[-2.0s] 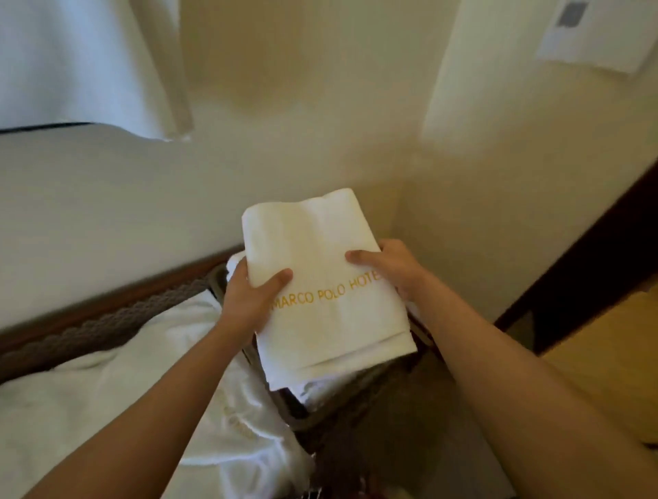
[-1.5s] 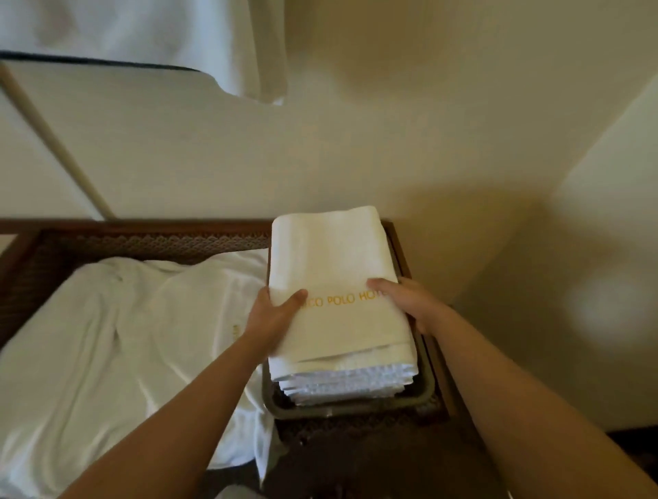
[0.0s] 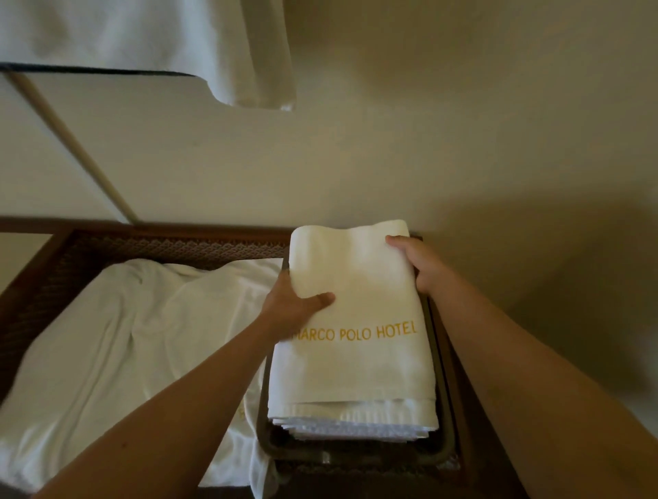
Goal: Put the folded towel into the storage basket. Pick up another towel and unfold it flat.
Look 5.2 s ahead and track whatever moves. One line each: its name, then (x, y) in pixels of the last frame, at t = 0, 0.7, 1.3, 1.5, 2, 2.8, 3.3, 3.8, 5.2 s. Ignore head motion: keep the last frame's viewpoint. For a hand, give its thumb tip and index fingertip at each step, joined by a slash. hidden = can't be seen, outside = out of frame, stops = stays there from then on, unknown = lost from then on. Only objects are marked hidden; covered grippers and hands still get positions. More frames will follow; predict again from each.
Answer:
folded white towel with gold hotel lettering: (352, 319) (350, 325) (337, 297) stops
white towel: (154, 355) (154, 355) (154, 355) (154, 355) (141, 329) outside outside outside outside
left hand: (334, 294)/(302, 273) (334, 302)/(314, 270) (203, 351)/(199, 331) (186, 346)/(189, 333) (189, 312)/(192, 297) (38, 450)/(61, 458) outside outside outside
right hand: (380, 240)/(384, 248) (362, 283)/(379, 256) (210, 339)/(211, 310) (212, 339)/(219, 317) (207, 329)/(223, 313) (39, 462)/(30, 467) outside outside outside

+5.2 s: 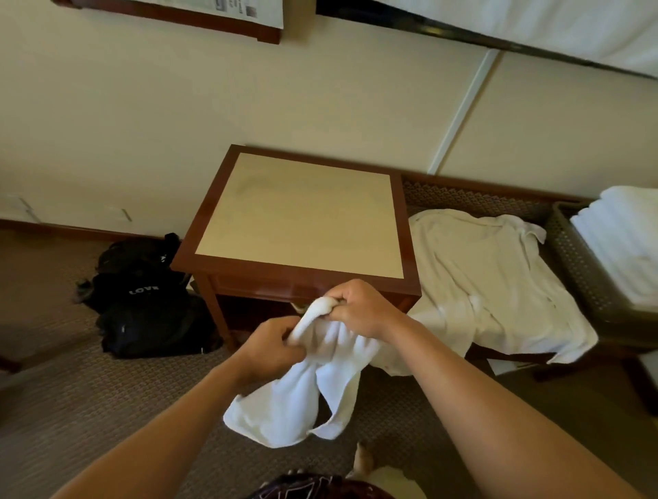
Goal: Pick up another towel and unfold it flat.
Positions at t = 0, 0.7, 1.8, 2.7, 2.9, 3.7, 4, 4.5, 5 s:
white towel: (306, 381) (303, 385) (328, 367) (344, 372) (359, 366) (331, 392) (323, 394) (328, 374) (324, 392)
left hand: (298, 353)/(302, 349) (329, 335)/(329, 336) (299, 389)/(306, 371) (266, 394)/(260, 387) (307, 377)/(311, 351) (340, 339)/(336, 337) (331, 337)/(330, 336) (285, 339)/(266, 359) (355, 346)/(361, 342)
right hand: (327, 314)/(329, 321) (332, 345)/(331, 336) (354, 312)/(352, 319) (391, 317)/(394, 315) (379, 326)/(381, 325) (367, 346)/(370, 283) (346, 338)/(360, 346) (389, 346)/(391, 348) (352, 358)/(346, 323)

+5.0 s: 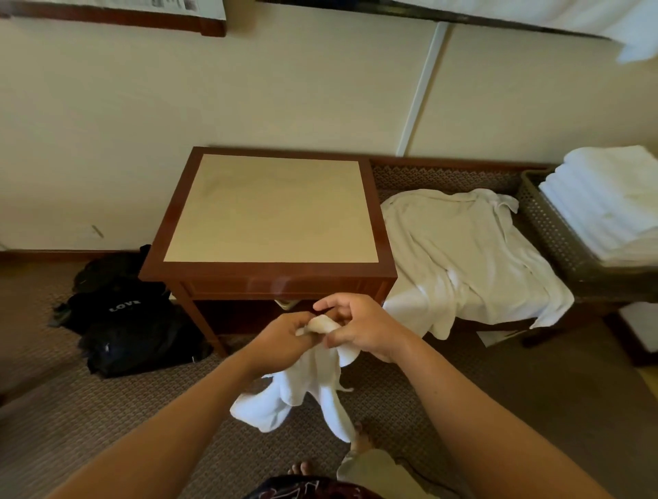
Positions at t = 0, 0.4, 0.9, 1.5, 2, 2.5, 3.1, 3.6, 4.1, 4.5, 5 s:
white towel: (303, 383) (297, 382) (303, 379) (294, 387) (295, 380) (311, 365) (308, 350) (297, 374) (301, 359) (322, 328) (328, 328)
left hand: (326, 333)/(332, 329) (287, 314)/(285, 310) (312, 331)/(309, 317) (301, 328)/(293, 336) (301, 325)/(300, 336) (305, 338)/(311, 346) (288, 367)/(288, 377) (276, 319)/(281, 327) (286, 349)/(274, 348) (284, 378)/(278, 364) (269, 365)/(263, 342)
right hand: (323, 346)/(315, 311) (325, 318)/(332, 333) (315, 324)/(303, 324) (307, 329)/(305, 320) (316, 307)/(304, 304) (314, 291)/(294, 292) (325, 257)/(306, 260) (285, 329)/(284, 270) (304, 287)/(303, 280) (341, 252)/(342, 251) (359, 266)/(361, 260)

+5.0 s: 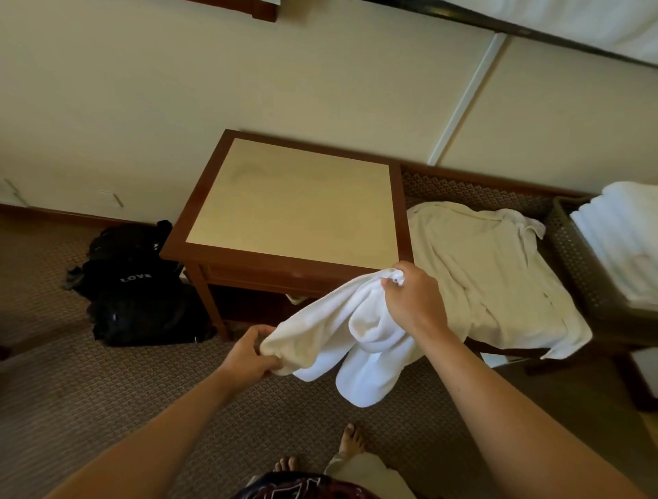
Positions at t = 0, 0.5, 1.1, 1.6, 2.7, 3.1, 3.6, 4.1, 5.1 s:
white towel: (347, 334) (346, 366) (334, 353) (344, 351) (302, 330) (315, 322) (323, 308) (335, 250) (351, 202)
left hand: (281, 363)/(278, 339) (333, 344)/(330, 306) (270, 354)/(271, 351) (274, 368)/(276, 373) (200, 271)/(203, 274) (248, 278)/(238, 275) (257, 248)/(231, 255) (305, 192)/(280, 196) (333, 143)/(318, 143)
right hand: (389, 277)/(390, 270) (347, 309)/(346, 308) (400, 228)/(410, 257) (380, 227)/(392, 257) (403, 287)/(397, 276) (430, 280)/(428, 278) (433, 272)/(426, 282) (438, 228)/(433, 228) (421, 160)/(424, 165)

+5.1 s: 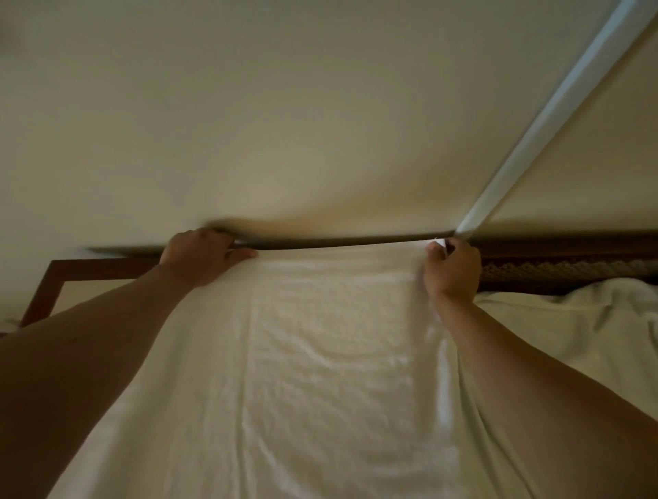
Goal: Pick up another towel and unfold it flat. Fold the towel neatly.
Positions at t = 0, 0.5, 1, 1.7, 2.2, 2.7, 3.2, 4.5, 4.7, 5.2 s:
white towel: (303, 376) (227, 384) (201, 399) (187, 402) (181, 476) outside outside outside outside (170, 481)
left hand: (253, 249)/(231, 245) (196, 253)/(194, 262) (89, 313)/(93, 308) (55, 260)/(53, 263) outside outside outside outside outside (37, 418)/(32, 368)
right hand: (437, 242)/(444, 244) (220, 290)/(236, 260) (215, 288)/(238, 253) (222, 285)/(243, 252) (142, 377)/(170, 332) outside/(153, 459) outside outside outside (74, 424)/(106, 373)

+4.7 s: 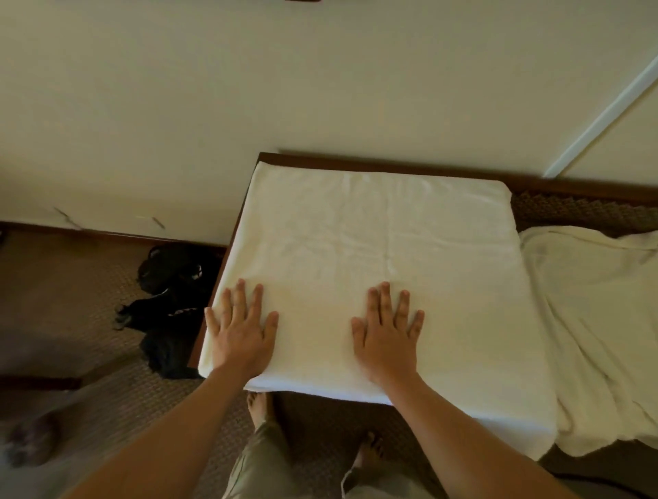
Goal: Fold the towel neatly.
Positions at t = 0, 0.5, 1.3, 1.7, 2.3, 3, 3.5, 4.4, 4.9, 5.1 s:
white towel: (378, 288) (369, 267) (377, 248) (373, 237) (361, 260) (323, 251) (348, 258) (423, 242) (420, 233) (416, 235)
left hand: (271, 312)/(253, 282) (284, 226)/(269, 205) (336, 175)/(322, 157) (318, 172)/(303, 155) (271, 172)/(261, 153) (224, 134)/(227, 139) (304, 106)/(311, 107) (409, 169)/(404, 154) (373, 158)/(365, 158) (371, 154)/(362, 155)
right hand: (360, 317)/(377, 287) (304, 235)/(319, 211) (453, 186)/(467, 174) (458, 174)/(479, 164) (355, 184)/(368, 177) (217, 216)/(217, 218) (330, 175)/(328, 205) (493, 194)/(494, 207) (487, 166)/(492, 180) (483, 162)/(485, 178)

